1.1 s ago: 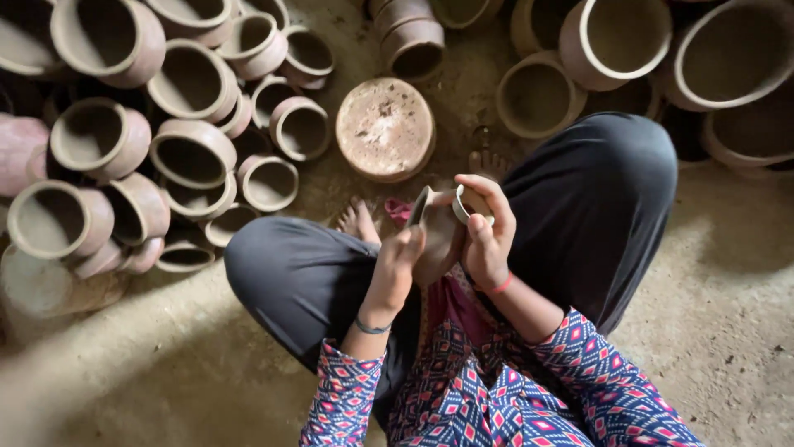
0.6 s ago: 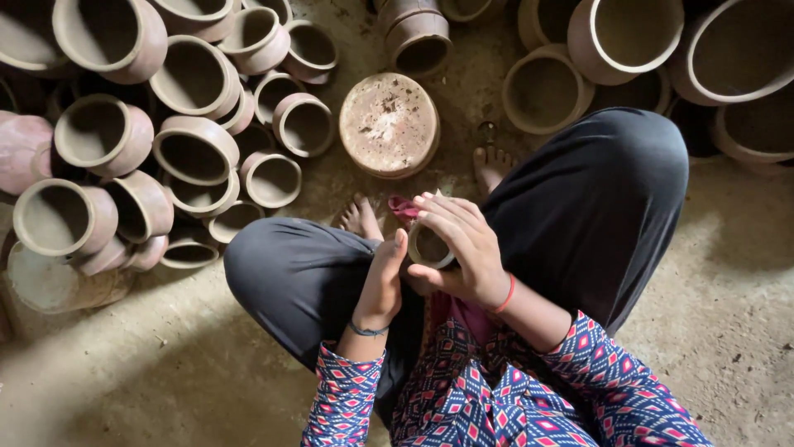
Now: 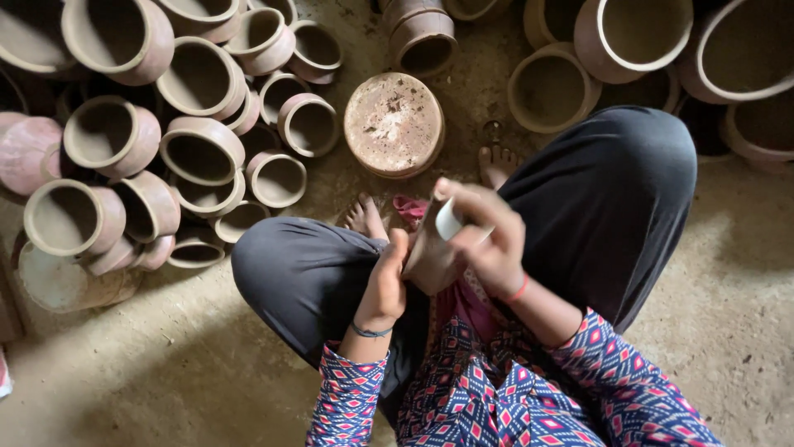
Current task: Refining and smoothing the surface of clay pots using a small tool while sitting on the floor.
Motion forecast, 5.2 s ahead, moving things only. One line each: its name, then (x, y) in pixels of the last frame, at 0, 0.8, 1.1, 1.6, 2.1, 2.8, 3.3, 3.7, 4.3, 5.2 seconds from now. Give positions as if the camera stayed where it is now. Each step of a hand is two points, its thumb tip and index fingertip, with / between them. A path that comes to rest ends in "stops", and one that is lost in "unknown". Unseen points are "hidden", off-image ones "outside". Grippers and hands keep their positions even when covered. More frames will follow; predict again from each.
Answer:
small clay pot: (434, 248) (434, 259) (442, 258) (454, 249) (438, 238) (460, 253) (425, 246) (300, 156) (366, 107) (392, 137)
ring-shaped scraper tool: (459, 223) (437, 258) (441, 261) (474, 197) (425, 276) (474, 185) (461, 126) (450, 77) (435, 88) (421, 98)
left hand: (398, 234)/(420, 213) (408, 235)/(420, 206) (420, 235)/(445, 220) (438, 248)/(468, 230) (391, 221)/(445, 218) (449, 289)/(462, 276) (368, 240)/(418, 226) (311, 160)/(295, 140) (382, 102)/(383, 96) (419, 156)/(414, 153)
right hand: (437, 247)/(440, 203) (417, 282)/(418, 230) (424, 276)/(423, 233) (468, 225)/(461, 197) (424, 275)/(419, 239) (477, 183)/(459, 176) (446, 348)/(428, 323) (465, 121)/(444, 86) (397, 170)/(383, 162) (431, 86)/(417, 86)

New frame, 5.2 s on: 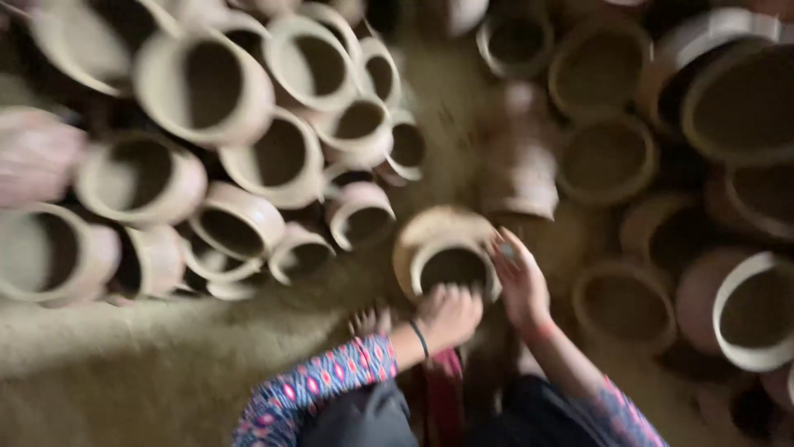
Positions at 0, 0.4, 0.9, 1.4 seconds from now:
small clay pot: (454, 271) (420, 219) (471, 297) (470, 288)
ring-shaped scraper tool: (506, 252) (444, 186) (476, 231) (506, 275)
left hand: (473, 309)/(470, 301) (451, 255)/(447, 256) (484, 328)/(480, 325) (485, 326)/(485, 314)
right hand: (524, 252)/(506, 232) (456, 195)/(433, 181) (419, 291)/(409, 295) (518, 277)/(504, 252)

